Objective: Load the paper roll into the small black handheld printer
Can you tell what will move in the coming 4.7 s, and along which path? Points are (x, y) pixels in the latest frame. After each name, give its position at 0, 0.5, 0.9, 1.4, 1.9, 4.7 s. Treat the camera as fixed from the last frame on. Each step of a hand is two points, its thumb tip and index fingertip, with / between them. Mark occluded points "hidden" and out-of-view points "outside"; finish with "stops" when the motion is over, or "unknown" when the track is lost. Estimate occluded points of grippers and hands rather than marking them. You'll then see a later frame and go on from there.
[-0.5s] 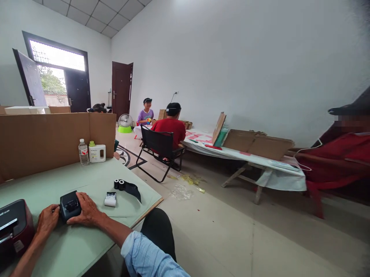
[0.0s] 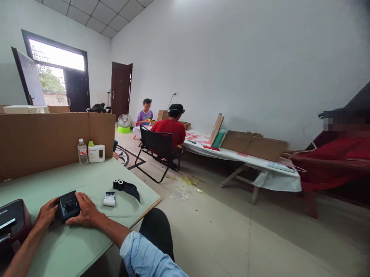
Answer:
left hand: (59, 204)/(62, 197) (58, 212)/(60, 200) (60, 214)/(61, 200) stops

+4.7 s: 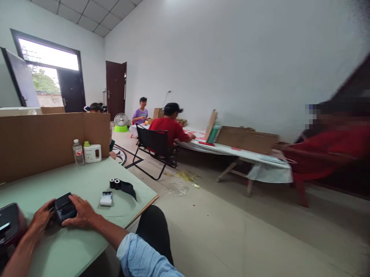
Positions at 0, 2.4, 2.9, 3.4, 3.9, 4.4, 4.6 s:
right hand: (63, 227)/(69, 195) (62, 227)/(71, 191) (63, 227)/(71, 191) (67, 223)/(73, 195) (76, 202)/(73, 197) (78, 204)/(72, 202) (77, 206)/(71, 201)

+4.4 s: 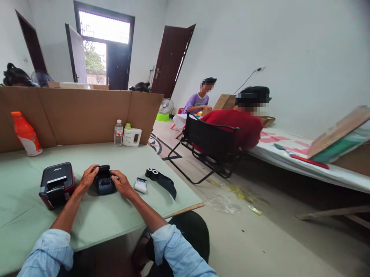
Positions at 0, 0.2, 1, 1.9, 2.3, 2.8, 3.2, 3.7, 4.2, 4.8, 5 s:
black-patterned label roll: hidden hidden hidden hidden hidden (117, 167) (131, 172) stops
right hand: (112, 176)/(108, 172) (111, 177)/(107, 172) (111, 176)/(109, 167) (105, 186)/(105, 174) (105, 179)/(102, 178) (123, 161)/(119, 163) (134, 165)/(133, 168) (143, 182)/(141, 182) (138, 190)/(139, 183) (140, 194)/(142, 189) (140, 194)/(142, 189)

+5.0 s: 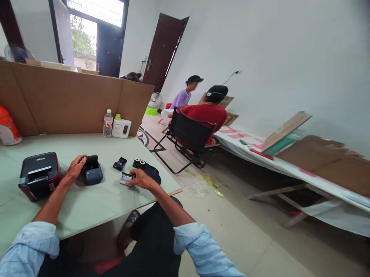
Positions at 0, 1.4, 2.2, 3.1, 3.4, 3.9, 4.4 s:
white paper roll: (125, 179) (97, 165) (90, 170) hidden hidden (91, 172) hidden
left hand: (87, 158)/(88, 157) (87, 160)/(88, 158) (87, 160)/(88, 158) (87, 159)/(88, 158) (87, 160)/(88, 158) (87, 161)/(88, 158) (87, 168)/(88, 161)
right hand: (126, 184)/(129, 180) (102, 165)/(101, 168) (97, 170)/(91, 170) (95, 169)/(94, 172) (92, 172)/(93, 173) (94, 176)/(91, 173) (92, 180)/(96, 159)

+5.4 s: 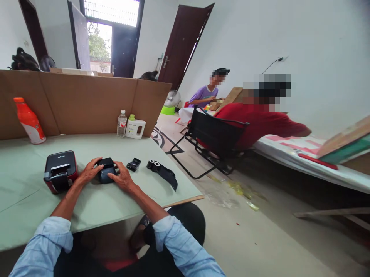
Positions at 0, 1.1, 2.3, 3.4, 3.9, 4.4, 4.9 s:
left hand: (103, 165)/(103, 158) (101, 154)/(101, 162) (103, 163)/(103, 158) stops
right hand: (108, 174)/(111, 161) (105, 169)/(104, 165) (107, 173)/(104, 174) (109, 173)/(105, 172) (107, 175)/(105, 167) (109, 172)/(109, 162) (107, 171)/(108, 161)

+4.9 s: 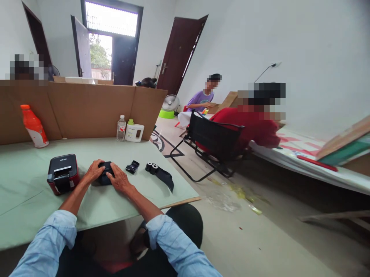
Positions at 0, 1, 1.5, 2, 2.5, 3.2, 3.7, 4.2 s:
small black handheld printer: (105, 174) (104, 172) (103, 171) (105, 173) (106, 173) (112, 167) (118, 164) (124, 161)
black-patterned label roll: (132, 167) (132, 167) (132, 167) (132, 166) (137, 167) (137, 167) (138, 169) (140, 171)
left hand: (103, 169)/(106, 165) (102, 168)/(101, 162) (101, 166)/(102, 159) (102, 167)/(101, 160) (103, 169)/(101, 161) (110, 163)/(107, 156) unknown
right hand: (108, 175)/(109, 165) (103, 179)/(109, 164) (105, 176)/(110, 162) (132, 172)/(133, 170) (113, 173)/(114, 165) (113, 166)/(114, 160) (128, 166)/(129, 159) (141, 176)/(137, 172)

